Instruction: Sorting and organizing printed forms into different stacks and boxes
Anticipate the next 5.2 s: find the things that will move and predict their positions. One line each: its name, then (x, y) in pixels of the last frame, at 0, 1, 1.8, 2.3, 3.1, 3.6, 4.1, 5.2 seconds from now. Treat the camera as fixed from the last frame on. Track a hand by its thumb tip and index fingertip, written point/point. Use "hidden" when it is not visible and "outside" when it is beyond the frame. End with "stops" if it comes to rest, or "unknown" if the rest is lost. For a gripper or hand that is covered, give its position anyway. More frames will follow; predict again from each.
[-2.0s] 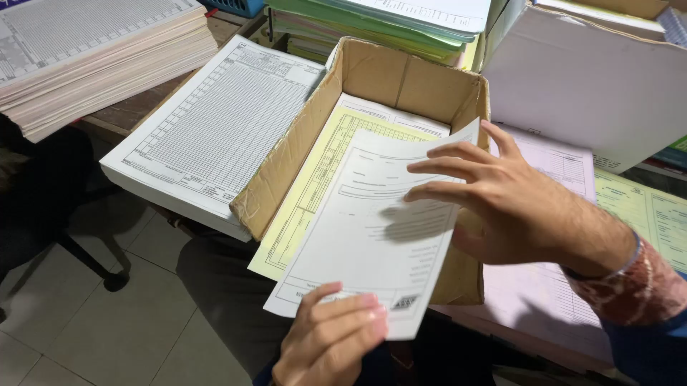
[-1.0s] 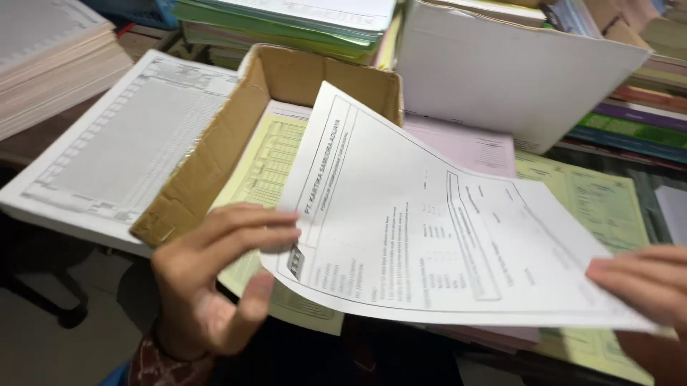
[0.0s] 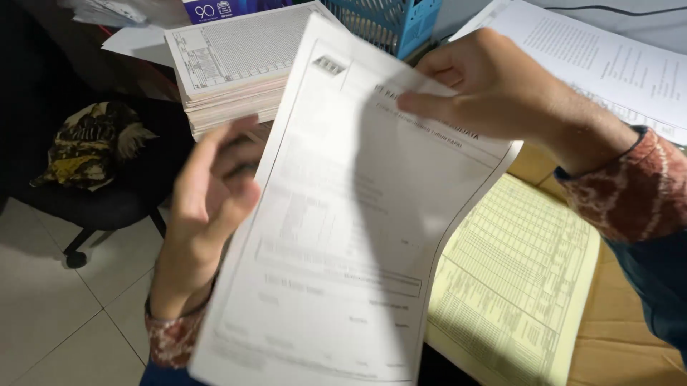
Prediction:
white form with KSA letterhead: (343, 212) (378, 177) (376, 186) (375, 183) (377, 162) (377, 162) (377, 162) hidden
yellow printed table form: (510, 270) (510, 270) (510, 270) (510, 270) (510, 270) (601, 347) outside outside
left hand: (254, 187)/(254, 117) (281, 175)/(264, 150) (280, 179)/(273, 162) (282, 180)/(275, 164) (474, 381)/(494, 364) outside outside outside
right hand: (400, 103)/(424, 113) (439, 102)/(456, 111) (430, 119)/(433, 109) (434, 120)/(440, 127) (534, 198)/(538, 141) outside outside outside

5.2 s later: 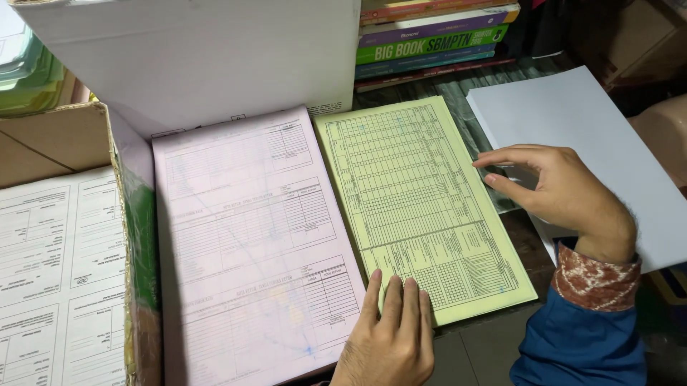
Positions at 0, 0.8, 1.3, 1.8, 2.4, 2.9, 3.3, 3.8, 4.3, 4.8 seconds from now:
left hand: (424, 319)/(423, 293) (437, 315)/(431, 294) (435, 312)/(432, 296) (440, 320)/(437, 295) (529, 334)/(518, 311) (520, 328)/(519, 315) (434, 310)/(428, 307) (423, 320)/(422, 311) (421, 313)/(421, 313) (420, 313)/(418, 315)
right hand: (485, 181)/(472, 163) (495, 152)/(472, 121) (458, 105)/(426, 96) (440, 110)/(427, 96) (443, 109)/(428, 96) (441, 108)/(431, 91) (441, 105)/(417, 93) (372, 136)/(337, 121) (358, 117)/(322, 123) (355, 127)/(318, 123)

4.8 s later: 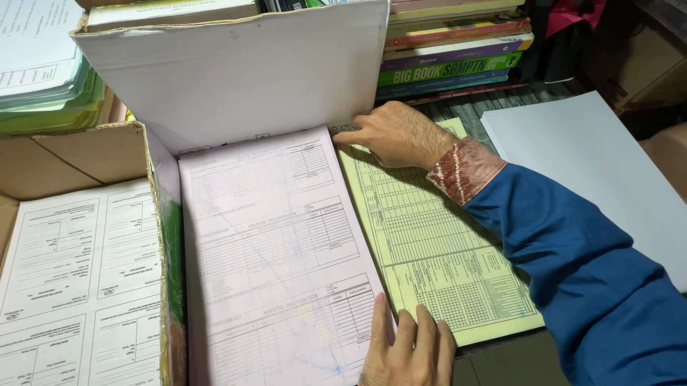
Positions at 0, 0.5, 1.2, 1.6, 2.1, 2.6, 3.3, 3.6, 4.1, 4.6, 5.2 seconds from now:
yellow printed table form: (435, 229) (435, 233) (426, 239) (433, 229) (433, 234) (145, 325) (145, 325) (145, 325) (145, 325) hidden hidden
white four-panel form: (88, 298) (88, 298) (88, 298) (88, 298) (88, 298) (88, 298) (75, 358) (48, 372) outside outside outside
left hand: (439, 328)/(437, 330) (439, 328)/(436, 328) (434, 337)/(435, 330) (433, 339)/(436, 329) (452, 343)/(445, 331) outside outside outside outside outside outside
right hand: (373, 144)/(338, 139) (337, 142)/(382, 130) (329, 152)/(369, 130) (441, 115)/(453, 103) (461, 128)/(456, 105) (333, 176)/(338, 170) outside outside outside outside outside

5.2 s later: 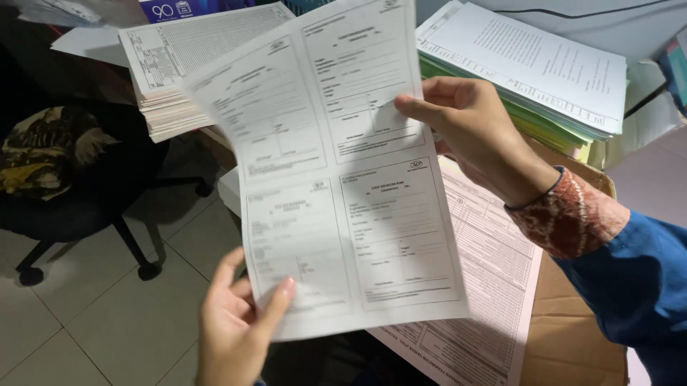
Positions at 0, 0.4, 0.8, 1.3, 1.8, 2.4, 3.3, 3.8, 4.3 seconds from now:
white four-panel form: (335, 172) (334, 124) (338, 164) (347, 174) (350, 172) (350, 175) (344, 167) (339, 158) (339, 158)
left hand: (290, 282)/(265, 243) (223, 152)/(229, 124) (230, 137)/(238, 117) (231, 156)/(231, 138) (243, 163)/(246, 143) (242, 163)/(246, 145) (241, 162)/(247, 144) (246, 189)/(222, 147) (459, 343)/(456, 343)
right hand: (401, 99)/(399, 106) (412, 95)/(417, 73) (417, 127)/(415, 91) (431, 141)/(417, 115) (440, 155)/(414, 112) (436, 150)/(405, 109) (390, 213)/(334, 157) (393, 199)/(355, 132) (551, 265)/(525, 208)

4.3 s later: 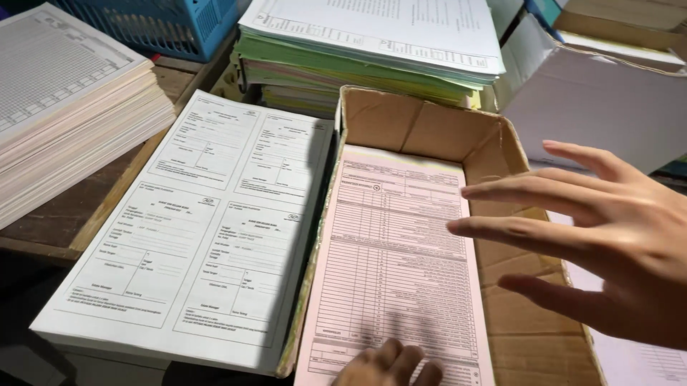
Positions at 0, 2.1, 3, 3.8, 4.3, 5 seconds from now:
pink NIP checklist form: (395, 268) (630, 299) (525, 275) (508, 264) (445, 276) (445, 276)
yellow printed table form: hidden (414, 268) (414, 268) (414, 268) (414, 268) (399, 296)
left hand: (431, 370)/(429, 371) (591, 186)/(614, 188) outside/(623, 328) (618, 382)/(633, 334) outside outside

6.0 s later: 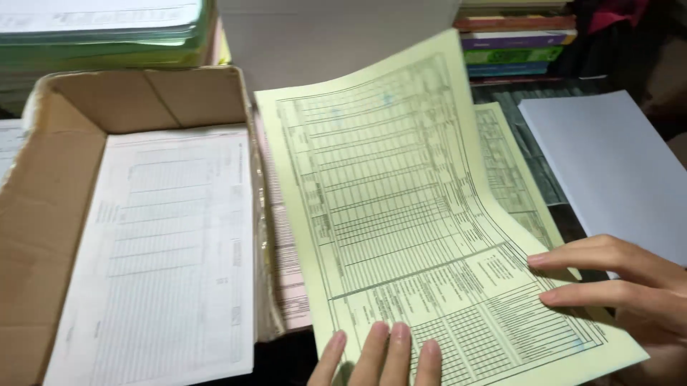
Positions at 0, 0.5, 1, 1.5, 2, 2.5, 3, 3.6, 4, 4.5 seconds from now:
yellow printed table form: (408, 231) (529, 197) (493, 189) (493, 187) (485, 185) (472, 186) (477, 184) stops
right hand: outside/(544, 296) (604, 251)/(613, 240) (566, 251)/(571, 227) (570, 255)/(565, 226) (592, 266)/(559, 223) (603, 232)/(599, 219) (595, 232)/(589, 215) (595, 231)/(589, 214) (596, 232)/(589, 217) (576, 275)/(579, 245)

